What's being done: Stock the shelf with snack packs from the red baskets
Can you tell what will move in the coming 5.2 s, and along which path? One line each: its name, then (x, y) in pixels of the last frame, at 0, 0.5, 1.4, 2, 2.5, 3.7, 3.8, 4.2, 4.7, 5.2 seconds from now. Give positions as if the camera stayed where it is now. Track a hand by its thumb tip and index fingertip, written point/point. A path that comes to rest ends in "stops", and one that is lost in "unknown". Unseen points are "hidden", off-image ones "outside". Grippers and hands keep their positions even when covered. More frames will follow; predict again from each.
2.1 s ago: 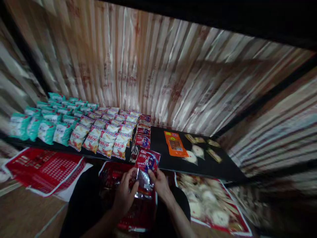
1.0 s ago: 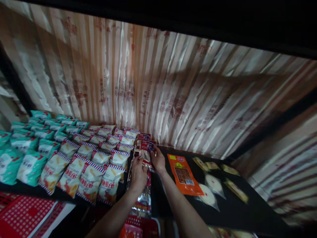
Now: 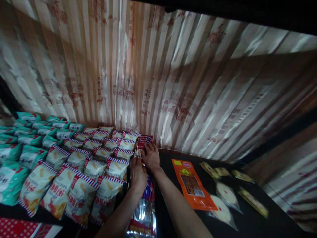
red and silver foil snack pack: hidden hidden hidden outside outside outside (150, 232) (147, 176) (143, 163) (141, 163)
left hand: (140, 167)/(142, 159) (141, 168)/(143, 160) outside outside outside outside outside/(135, 229) (139, 200)/(139, 184) (140, 188)/(139, 175) (140, 191)/(139, 178)
right hand: (143, 150)/(144, 146) (143, 151)/(145, 146) outside outside outside outside/(158, 223) unknown

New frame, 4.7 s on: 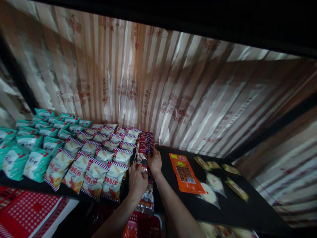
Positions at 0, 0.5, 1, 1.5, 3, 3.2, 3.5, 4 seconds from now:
left hand: (142, 173)/(141, 164) (142, 175)/(141, 166) (142, 176)/(143, 167) (140, 194)/(145, 181) outside outside outside/(96, 224) outside
right hand: (150, 154)/(152, 148) (150, 155)/(151, 148) (150, 155)/(151, 149) (149, 174)/(147, 165) outside outside outside outside

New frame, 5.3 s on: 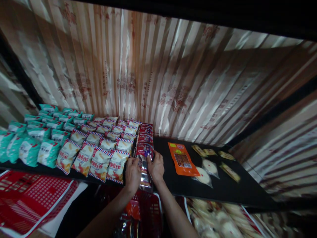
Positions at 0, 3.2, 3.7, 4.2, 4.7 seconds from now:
red and silver foil snack pack: (145, 162) (143, 154) stops
red and silver foil snack pack: hidden (118, 221) (116, 228) (123, 226) (142, 216)
left hand: (135, 167)/(140, 160) (115, 227)/(118, 217) (107, 235)/(103, 211) (112, 235)/(111, 206) (132, 224)/(132, 204)
right hand: (150, 157)/(154, 151) outside/(122, 222) outside/(124, 225) outside (147, 237)/(144, 231)

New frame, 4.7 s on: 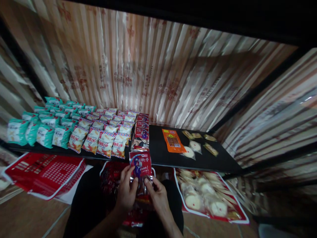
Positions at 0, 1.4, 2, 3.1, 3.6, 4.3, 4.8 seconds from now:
red and silver foil snack pack: (141, 172) (149, 157) (143, 144) (146, 137) (155, 139) (145, 137) (142, 135)
left hand: (134, 177)/(134, 167) (143, 164)/(141, 158) (137, 152)/(134, 145) (137, 139)/(138, 139) (146, 156)/(147, 148) (145, 163)/(146, 155) (145, 163)/(146, 155)
right hand: (145, 180)/(143, 180) (155, 147)/(156, 149) (148, 137)/(150, 137) (153, 132)/(153, 135) (162, 131)/(162, 135) (153, 130)/(153, 131) (150, 128)/(152, 125)

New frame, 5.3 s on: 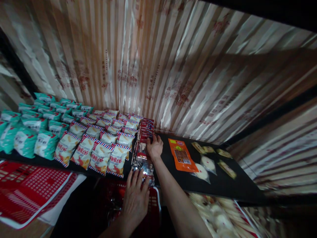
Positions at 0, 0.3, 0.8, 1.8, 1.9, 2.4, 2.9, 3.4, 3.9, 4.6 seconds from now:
red and silver foil snack pack: hidden hidden hidden (124, 229) (124, 228) (123, 225) (123, 222) (127, 228) (156, 212) (163, 176)
left hand: (149, 190)/(150, 178) (149, 190)/(150, 178) (148, 189)/(150, 178) (120, 220)/(125, 211) unknown
right hand: (149, 139)/(153, 135) (141, 148)/(145, 140) (138, 151)/(142, 142) (130, 219)/(127, 215) unknown

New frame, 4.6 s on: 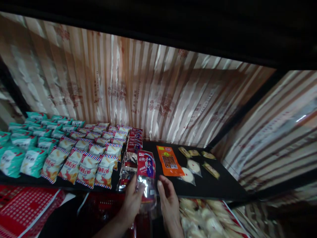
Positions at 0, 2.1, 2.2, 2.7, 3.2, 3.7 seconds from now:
red and silver foil snack pack: (146, 179) (134, 138) (134, 138) (132, 137) (135, 137) (136, 135)
left hand: (144, 184)/(140, 173) (137, 148)/(136, 143) (137, 148)/(135, 143) (136, 150)/(135, 144) (136, 148)/(134, 143) (140, 143)/(139, 138)
right hand: (159, 183)/(159, 178) (131, 134)/(131, 132) (130, 135)/(131, 133) (133, 130)/(134, 129) (148, 145)/(145, 143) (145, 144)/(143, 141)

